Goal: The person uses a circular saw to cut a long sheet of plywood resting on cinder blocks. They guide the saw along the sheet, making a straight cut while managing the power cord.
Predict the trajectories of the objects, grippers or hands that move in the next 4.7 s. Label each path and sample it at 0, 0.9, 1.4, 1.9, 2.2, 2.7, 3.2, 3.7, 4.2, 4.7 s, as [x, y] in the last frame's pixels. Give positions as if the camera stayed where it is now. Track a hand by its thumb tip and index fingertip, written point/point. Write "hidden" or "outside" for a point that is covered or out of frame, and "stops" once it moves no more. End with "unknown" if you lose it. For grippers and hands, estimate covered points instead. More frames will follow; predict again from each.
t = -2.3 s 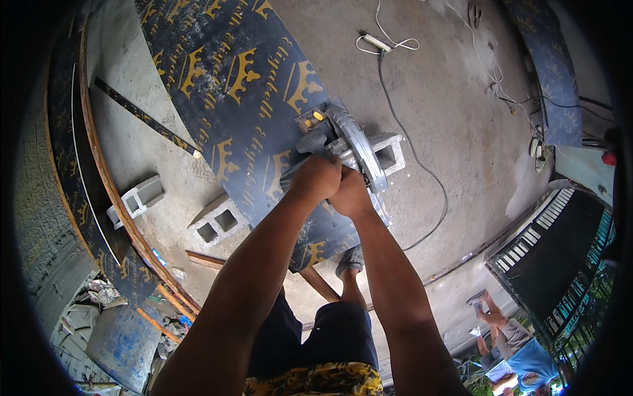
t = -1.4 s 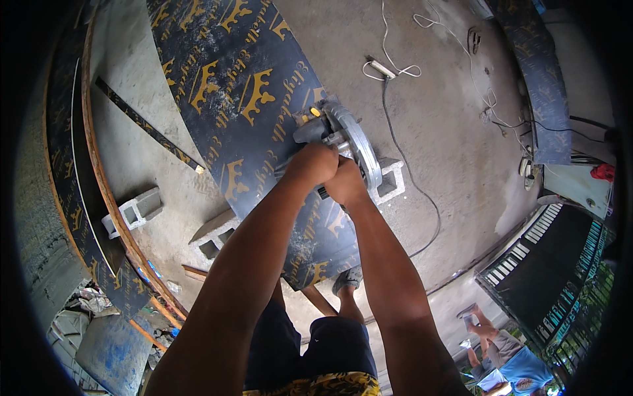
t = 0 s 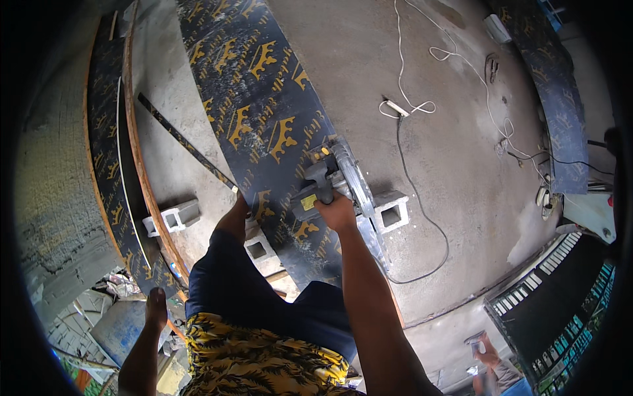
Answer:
gray and silver circular saw: [334, 181] [335, 176] [335, 173] [330, 163] [327, 154] [322, 143] [315, 129] [311, 120] [303, 102] [297, 91]
left hand: [165, 289]/[163, 287] [313, 215]/[306, 185] [312, 211]/[306, 182] [307, 203]/[301, 173] [305, 194]/[298, 165] [299, 184]/[293, 155] [294, 169]/[287, 139] [291, 158]/[284, 130] [283, 139]/[276, 112] [278, 128]/[272, 102]
right hand: [318, 204]/[327, 197] [320, 203]/[328, 199] [318, 198]/[326, 196] [312, 187]/[322, 187] [309, 177]/[318, 176] [303, 165]/[312, 166] [296, 147]/[305, 150] [292, 135]/[302, 138] [284, 113]/[295, 118] [280, 103]/[291, 107]

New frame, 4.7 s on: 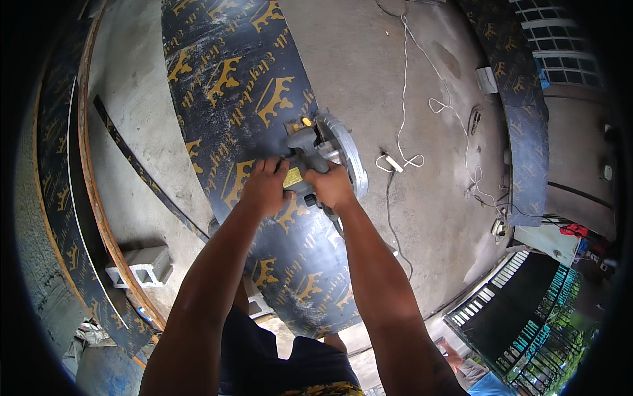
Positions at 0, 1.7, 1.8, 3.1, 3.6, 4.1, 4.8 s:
gray and silver circular saw: [322, 155] [314, 157] [314, 156] [304, 117] [300, 103] [310, 112] [306, 109]
left hand: [292, 196]/[285, 160] [280, 199]/[279, 161] [279, 199]/[278, 161] [266, 161]/[267, 124] [258, 142]/[262, 110] [281, 77]/[283, 68] [260, 66]/[265, 54]
right hand: [306, 173]/[311, 173] [298, 181]/[306, 180] [297, 179]/[306, 180] [283, 134]/[293, 139] [277, 117]/[288, 124] [271, 109]/[278, 114] [267, 104]/[276, 110]

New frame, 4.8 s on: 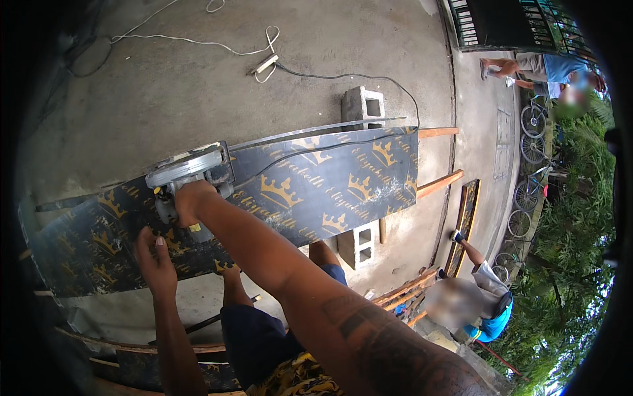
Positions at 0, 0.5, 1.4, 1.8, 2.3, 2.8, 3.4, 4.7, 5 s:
gray and silver circular saw: [190, 183] [187, 179] [171, 192] [173, 197] [189, 188] [191, 188] [184, 179] [190, 191] [190, 191]
black power cord: [415, 129] [415, 129] [410, 131] [402, 129] [404, 124] [402, 217] [350, 189] stops
left hand: [156, 238]/[146, 228] [166, 212]/[155, 201] [158, 215]/[149, 205] [163, 220]/[152, 210] [184, 202]/[172, 193] [191, 205]/[176, 193] [202, 198]/[183, 185] [162, 285]/[148, 277] [177, 275]/[164, 266]
right hand: [185, 223]/[190, 210] [174, 217]/[175, 207] [392, 137]/[401, 149] [385, 135]/[390, 139] [392, 126]/[394, 135] [387, 253]/[386, 257] [214, 204]/[203, 187] unknown

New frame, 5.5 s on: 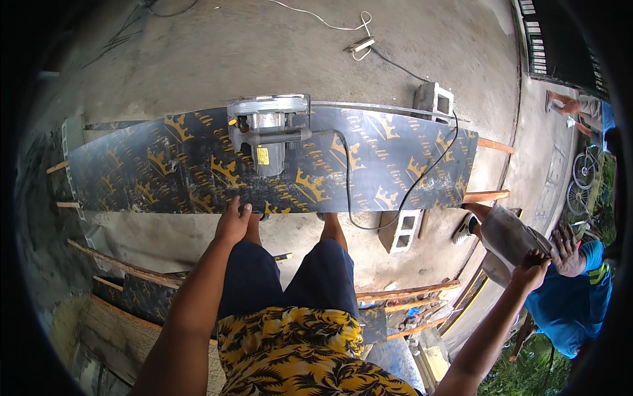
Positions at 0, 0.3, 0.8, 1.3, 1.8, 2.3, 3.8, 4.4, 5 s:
gray and silver circular saw: [268, 129] [268, 129] [267, 121] [264, 122] [265, 121] [260, 120] [242, 119] [235, 119] [229, 120]
left hand: [248, 205]/[235, 196] [241, 199]/[227, 190] [269, 145]/[250, 131] [273, 145]/[257, 129] [272, 144]/[257, 130] [266, 144]/[252, 130] [244, 144]/[232, 131] [238, 145]/[224, 132] [231, 144]/[218, 132]
right hand: [550, 258]/[545, 253] [556, 254]/[549, 244] [290, 149]/[280, 127] [276, 146]/[277, 136] [272, 148]/[278, 138] [268, 147]/[273, 137] [248, 147]/[253, 137] [242, 148]/[248, 138] [234, 147]/[241, 139]

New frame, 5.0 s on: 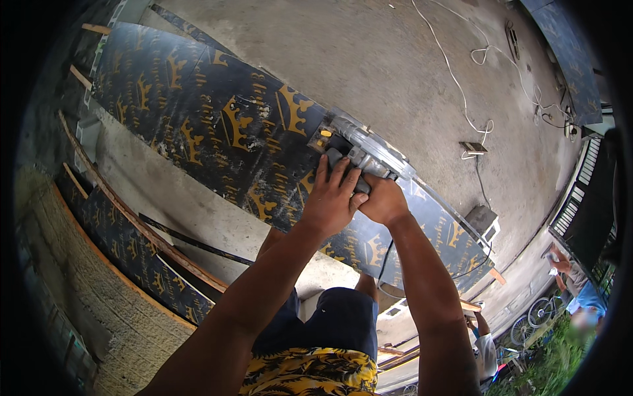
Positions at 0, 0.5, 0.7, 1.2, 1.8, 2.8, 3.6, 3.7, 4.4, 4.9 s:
gray and silver circular saw: [362, 154] [354, 148] [350, 145] [335, 133] [307, 115] [281, 101] [260, 88] [257, 85] [231, 73] [216, 65]
left hand: [364, 194]/[354, 167] [357, 189]/[347, 161] [352, 185]/[343, 157] [336, 172]/[326, 146] [307, 153]/[297, 127] [272, 134]/[267, 112] [258, 125]/[253, 101] [254, 122]/[249, 98] [227, 106]/[224, 85] [210, 96]/[210, 79]
right hand: [358, 194]/[363, 184] [351, 188]/[357, 179] [348, 185]/[353, 177] [330, 173]/[338, 165] [304, 155]/[314, 147] [271, 137]/[284, 127] [259, 128]/[270, 120] [255, 125]/[267, 117] [228, 109]/[240, 103] [212, 101]/[226, 96]

